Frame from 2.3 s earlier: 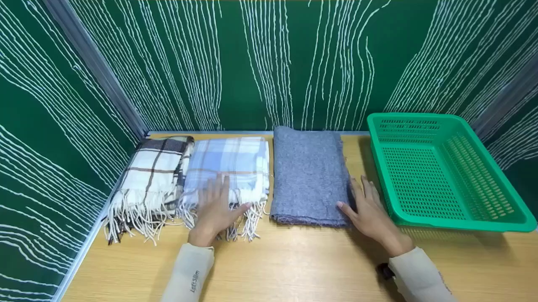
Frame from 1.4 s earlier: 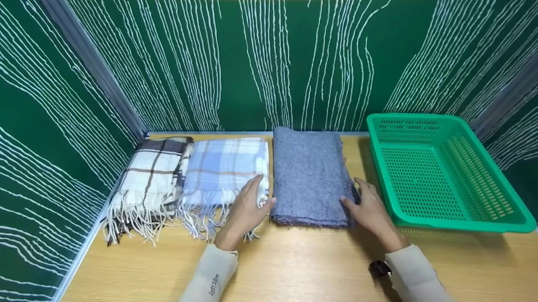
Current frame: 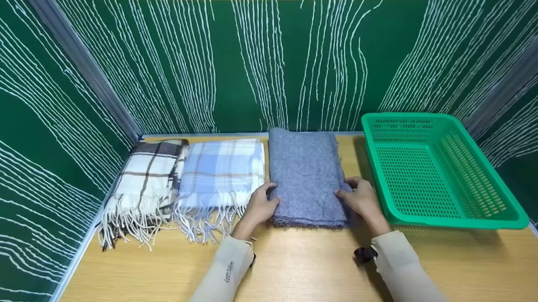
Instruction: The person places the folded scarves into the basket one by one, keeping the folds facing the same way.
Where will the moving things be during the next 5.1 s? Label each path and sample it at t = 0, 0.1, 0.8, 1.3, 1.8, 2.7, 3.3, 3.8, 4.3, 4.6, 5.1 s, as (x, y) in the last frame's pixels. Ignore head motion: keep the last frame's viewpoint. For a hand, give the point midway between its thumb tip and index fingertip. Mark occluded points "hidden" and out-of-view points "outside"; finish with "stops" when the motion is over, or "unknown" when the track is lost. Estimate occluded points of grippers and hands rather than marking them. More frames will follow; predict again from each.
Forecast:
folded grey wool scarf: (307, 178) (307, 178) (306, 179) (307, 181) (309, 182) (319, 180) (334, 174) (347, 166) (360, 159) (370, 158) (386, 153)
left hand: (289, 189) (289, 189) (288, 189) (288, 185) (291, 181) (295, 168) (306, 160) (316, 153) (330, 147) (339, 146) (353, 144)
right hand: (351, 184) (351, 184) (348, 187) (349, 185) (351, 182) (364, 167) (379, 158) (395, 151) (410, 144) (420, 142) (441, 139)

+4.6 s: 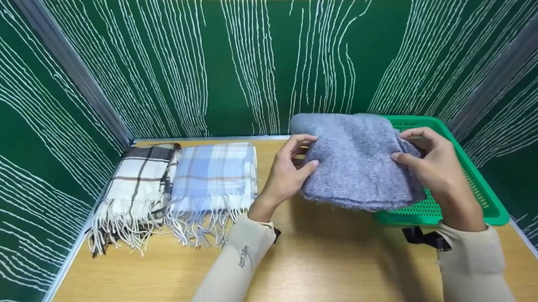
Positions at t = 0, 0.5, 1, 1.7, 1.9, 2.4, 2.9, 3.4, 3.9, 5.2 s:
folded grey wool scarf: (358, 159) (373, 155) (388, 153) (408, 159) (412, 159) (419, 160) (420, 166) (415, 179) (405, 176) (407, 177)
left hand: (328, 148) (341, 146) (356, 149) (376, 157) (381, 158) (392, 162) (399, 169) (403, 185) (408, 210) (314, 188)
right hand: (404, 144) (424, 141) (443, 141) (465, 148) (471, 149) (481, 152) (476, 159) (463, 172) (445, 194) (412, 175)

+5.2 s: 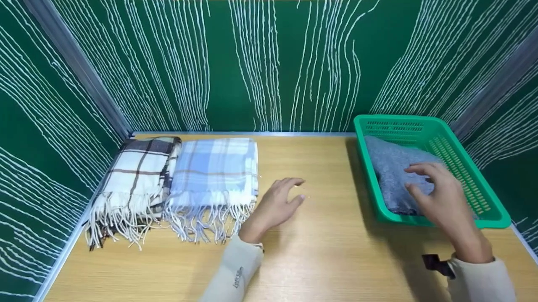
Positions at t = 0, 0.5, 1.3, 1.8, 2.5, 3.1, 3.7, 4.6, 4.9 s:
light blue plaid fringed scarf: (215, 177) (215, 177) (215, 177) (215, 177) (219, 177) (223, 179) (226, 181) (232, 185) (235, 187)
left hand: (316, 186) (279, 178) (231, 175) (206, 176) (202, 180) (205, 186) (208, 190) (214, 196) (215, 198)
right hand: (416, 175) (386, 181) (350, 191) (336, 194) (323, 196) (317, 195) (310, 192) (297, 193) (295, 193)

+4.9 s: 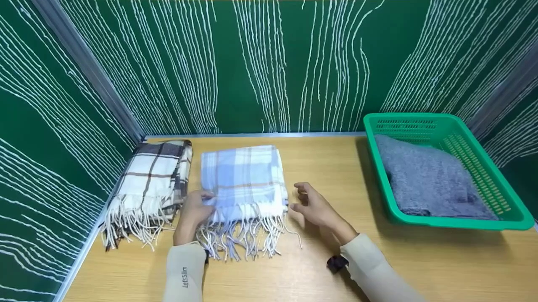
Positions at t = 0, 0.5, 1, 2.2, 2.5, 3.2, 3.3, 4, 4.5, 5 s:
light blue plaid fringed scarf: (244, 189) (248, 191) (250, 193) (251, 193) (253, 195) (255, 196) (255, 196) (264, 197) (277, 194) (289, 189)
left hand: (225, 200) (229, 205) (230, 205) (223, 191) (225, 191) (229, 189) (229, 188) (239, 187) (250, 184) (261, 180)
right hand: (304, 194) (302, 190) (304, 184) (300, 188) (300, 189) (301, 192) (301, 192) (310, 193) (322, 189) (336, 184)

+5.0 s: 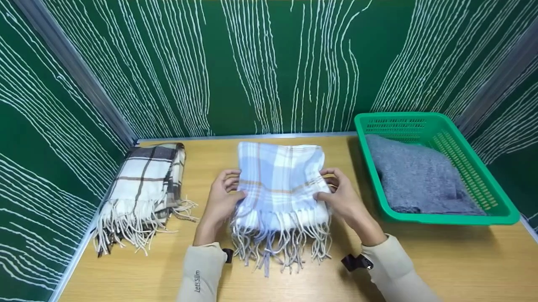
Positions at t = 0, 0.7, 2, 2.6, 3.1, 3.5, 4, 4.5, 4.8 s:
light blue plaid fringed scarf: (282, 190) (296, 185) (333, 179) (347, 178) (365, 174) (378, 171) (391, 169) (403, 166) (408, 165)
left hand: (254, 181) (266, 177) (299, 171) (310, 169) (325, 165) (335, 164) (348, 164) (361, 162) (367, 161)
right hand: (328, 184) (346, 177) (388, 170) (402, 168) (422, 163) (435, 160) (449, 157) (464, 157) (469, 155)

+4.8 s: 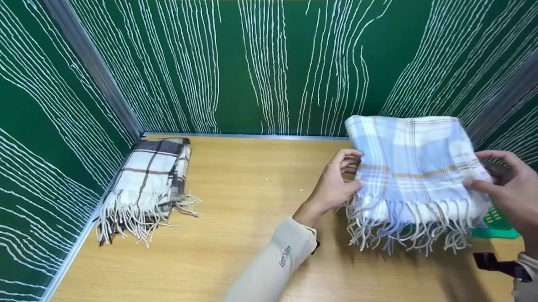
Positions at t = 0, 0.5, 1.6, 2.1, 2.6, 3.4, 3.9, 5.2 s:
light blue plaid fringed scarf: (414, 173) (425, 169) (438, 174) (430, 182) (427, 183) stops
left hand: (373, 167) (384, 165) (403, 171) (404, 183) (406, 189) (361, 180) (313, 168) (253, 169)
right hand: (476, 167) (486, 162) (497, 166) (494, 181) (487, 195) (483, 184) (452, 178) (385, 180)

